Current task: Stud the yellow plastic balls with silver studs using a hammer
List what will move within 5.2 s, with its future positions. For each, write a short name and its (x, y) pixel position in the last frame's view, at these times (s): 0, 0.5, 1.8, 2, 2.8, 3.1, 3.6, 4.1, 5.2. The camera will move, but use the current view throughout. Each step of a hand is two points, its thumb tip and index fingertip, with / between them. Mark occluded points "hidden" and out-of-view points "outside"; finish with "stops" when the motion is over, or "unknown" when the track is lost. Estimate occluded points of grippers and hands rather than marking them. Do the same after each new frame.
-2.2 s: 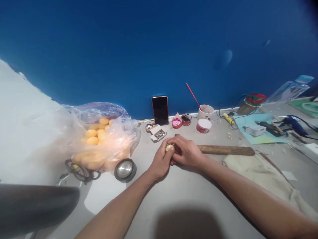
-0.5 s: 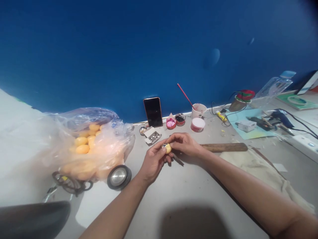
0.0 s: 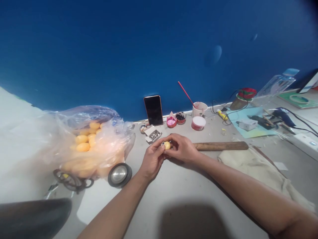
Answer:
left hand: (167, 145)/(170, 138) (166, 145)/(169, 138) (165, 144)/(169, 138) (166, 145)/(170, 138) (168, 151)/(170, 138) (168, 152)/(171, 138) (170, 152)/(172, 139) stops

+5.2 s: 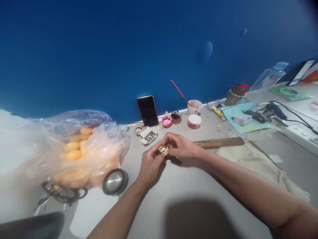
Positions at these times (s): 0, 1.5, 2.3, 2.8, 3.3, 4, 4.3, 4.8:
right hand: (168, 152)/(164, 147) (166, 158)/(156, 148) (168, 152)/(155, 146) (169, 154)/(154, 146) (167, 151)/(155, 148) (168, 152)/(159, 151) (167, 153)/(158, 152) (166, 155)/(158, 156)

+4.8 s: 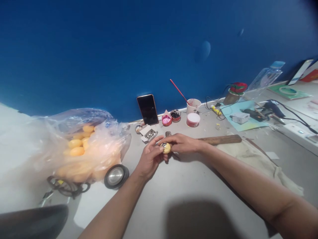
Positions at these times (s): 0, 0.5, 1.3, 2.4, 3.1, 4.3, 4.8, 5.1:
yellow plastic ball with silver studs: (166, 148) (167, 149) (161, 151) (162, 158) (162, 157) (158, 151) (158, 145) (157, 144)
small silver stud: hidden hidden hidden hidden hidden (153, 130) (164, 139) (165, 136)
left hand: (167, 148)/(164, 137) (167, 148)/(163, 138) (164, 147)/(164, 146) (166, 145)/(167, 155) (165, 145)/(167, 154) (156, 138)/(162, 146) (166, 147)/(162, 139) (164, 145)/(159, 136)
right hand: (165, 152)/(157, 152) (166, 151)/(158, 153) (167, 139)/(166, 139) (150, 136)/(149, 133) (150, 135)/(152, 137) (152, 132)/(153, 131) (166, 139)/(166, 138) (166, 135)/(168, 138)

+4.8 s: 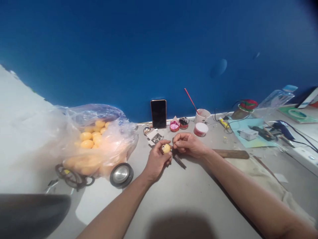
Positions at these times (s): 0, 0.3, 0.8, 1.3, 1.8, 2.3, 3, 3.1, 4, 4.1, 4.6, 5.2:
left hand: (174, 152)/(170, 144) (172, 149)/(167, 140) (166, 145)/(167, 139) (166, 145)/(166, 140) (166, 146)/(167, 140) (167, 146)/(169, 141) (169, 148)/(167, 139) (169, 148)/(167, 139) (170, 148)/(167, 139) (170, 148)/(167, 140) stops

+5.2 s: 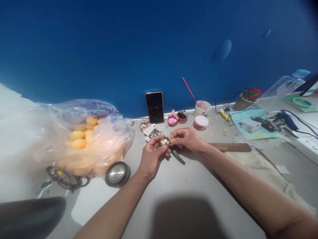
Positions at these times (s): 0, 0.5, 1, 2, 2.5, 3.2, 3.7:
left hand: (170, 146)/(163, 137) (170, 146)/(164, 138) (171, 146)/(163, 138) (171, 147)/(165, 139) (172, 147)/(166, 138) (166, 143)/(165, 136) (162, 138)/(166, 140)
right hand: (168, 142)/(170, 142) (169, 142)/(169, 143) (169, 142)/(170, 143) (171, 144)/(171, 144) (171, 142)/(174, 142) (171, 131)/(177, 140) (171, 134)/(176, 140)

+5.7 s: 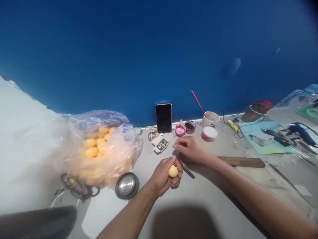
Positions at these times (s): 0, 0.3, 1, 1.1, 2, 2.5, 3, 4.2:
yellow plastic ball with silver studs: (173, 171) (171, 169) (173, 168) (172, 169) (171, 163) (176, 158) stops
small silver stud: hidden hidden hidden hidden (159, 138) (188, 153) (186, 154) (184, 157)
left hand: (178, 155)/(179, 169) (175, 157)/(176, 167) (176, 157)/(177, 167) (175, 156)/(177, 167) (171, 152)/(176, 158) (185, 164)/(179, 154) (183, 161)/(177, 151) (183, 163)/(177, 150)
right hand: (174, 145)/(174, 150) (164, 143)/(164, 143) (161, 144)/(163, 144) (161, 144)/(162, 144) (162, 138)/(162, 139) (187, 152)/(190, 155) (189, 154)/(187, 155) (186, 158)/(185, 157)

